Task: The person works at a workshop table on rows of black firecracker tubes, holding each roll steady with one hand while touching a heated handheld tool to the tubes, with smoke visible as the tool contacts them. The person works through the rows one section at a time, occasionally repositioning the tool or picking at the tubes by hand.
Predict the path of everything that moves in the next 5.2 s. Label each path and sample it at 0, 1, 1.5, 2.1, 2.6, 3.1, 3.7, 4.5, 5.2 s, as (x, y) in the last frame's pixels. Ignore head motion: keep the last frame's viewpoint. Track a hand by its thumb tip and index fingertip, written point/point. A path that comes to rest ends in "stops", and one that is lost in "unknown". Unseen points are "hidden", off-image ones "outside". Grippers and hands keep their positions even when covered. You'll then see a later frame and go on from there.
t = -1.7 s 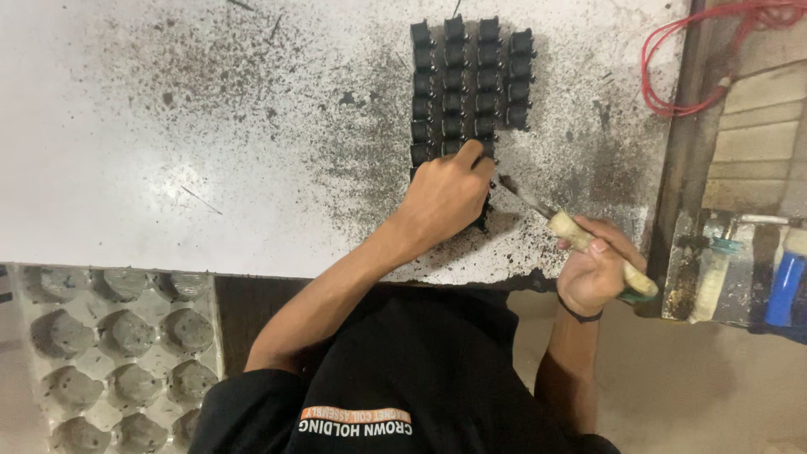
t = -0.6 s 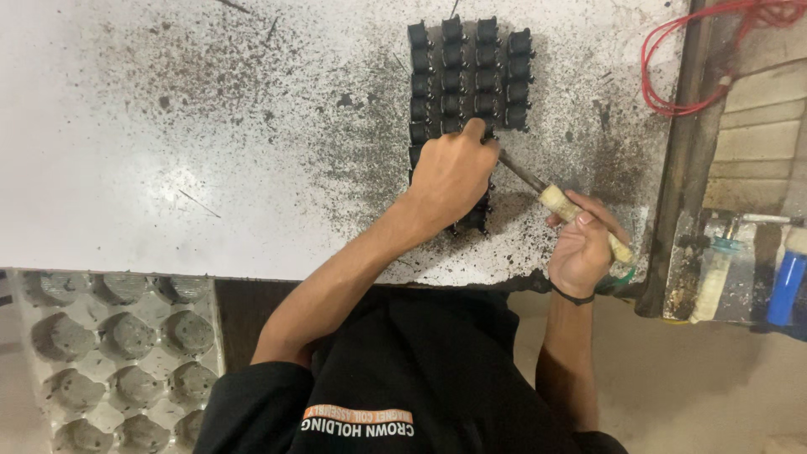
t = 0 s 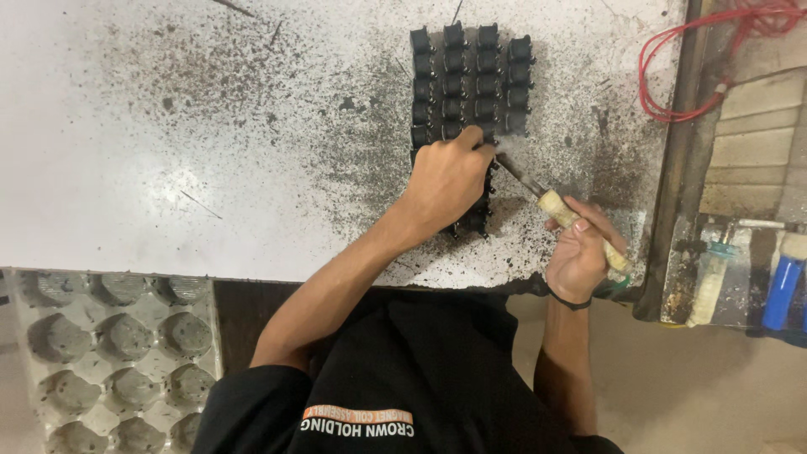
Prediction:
soldering iron with cream handle: (560, 211) (563, 190) (563, 184) (563, 183) (561, 183) (572, 168) (563, 161) stops
left hand: (476, 163)/(484, 157) (476, 126)/(494, 107) (476, 135)/(480, 134) (481, 139)/(483, 136) (478, 136)/(486, 128) (510, 51)/(532, 31) (479, 107)/(484, 106) stops
right hand: (585, 222)/(575, 203) (587, 205)/(578, 184) (589, 196)/(577, 177) (590, 198)/(581, 179) (584, 199)/(573, 178) (594, 180)/(588, 159) (585, 168)/(574, 149) (586, 171)/(574, 156) (583, 174)/(575, 157)

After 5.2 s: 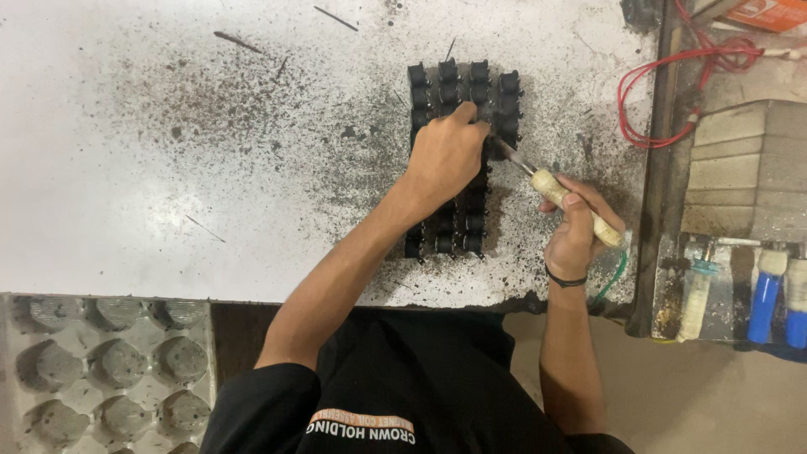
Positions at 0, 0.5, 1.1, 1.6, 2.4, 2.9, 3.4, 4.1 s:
soldering iron with cream handle: (554, 189) (551, 188) (590, 174) (559, 165) (559, 159) (562, 159) (556, 160) (567, 159)
left hand: (472, 140)/(479, 135) (473, 137)/(472, 141) (487, 130)/(501, 118) (464, 126)/(478, 114) (471, 120)/(474, 118) (473, 115)/(478, 115) (477, 112)/(475, 113) (485, 109)/(481, 103)
right hand: (572, 197)/(563, 181) (571, 196)/(564, 178) (606, 187)/(601, 161) (576, 174)/(567, 155) (581, 161)/(568, 150) (580, 163)/(569, 150) (571, 165)/(562, 150) (586, 164)/(577, 149)

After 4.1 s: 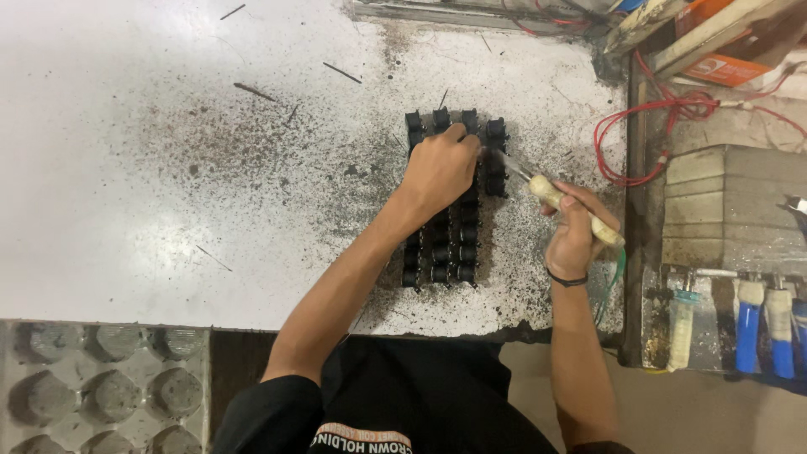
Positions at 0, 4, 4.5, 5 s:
soldering iron with cream handle: (552, 195) (571, 161) (551, 168) (552, 169)
left hand: (475, 151)/(472, 146) (473, 124)/(468, 122) (465, 137)/(468, 135) (466, 139)/(470, 136)
right hand: (570, 200)/(561, 186) (591, 165)/(580, 156) (573, 168)/(562, 163) (572, 168)/(558, 164)

